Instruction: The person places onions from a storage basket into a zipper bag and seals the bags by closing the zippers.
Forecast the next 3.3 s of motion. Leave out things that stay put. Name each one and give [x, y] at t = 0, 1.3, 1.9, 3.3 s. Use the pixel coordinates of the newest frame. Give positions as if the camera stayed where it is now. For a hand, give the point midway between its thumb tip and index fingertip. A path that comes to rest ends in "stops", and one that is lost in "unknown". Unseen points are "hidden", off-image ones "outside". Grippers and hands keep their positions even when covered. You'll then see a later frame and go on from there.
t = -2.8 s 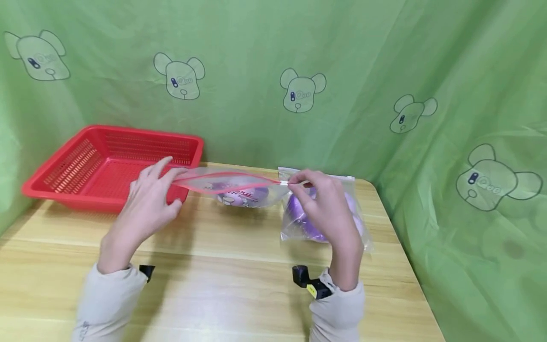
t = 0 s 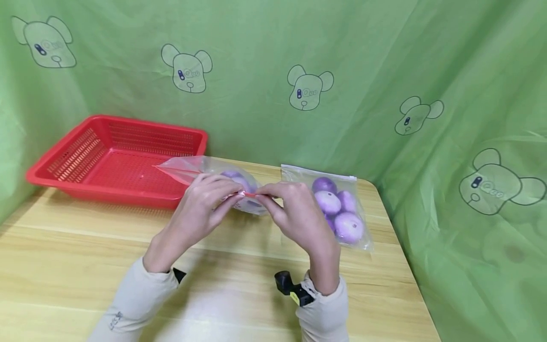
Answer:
clear red-zipper bag of onions: [224, 181] [238, 186] [240, 186] [250, 186]
left hand: [258, 196] [243, 184] [235, 180] [201, 160]
right hand: [268, 197] [287, 191] [295, 187] [324, 176]

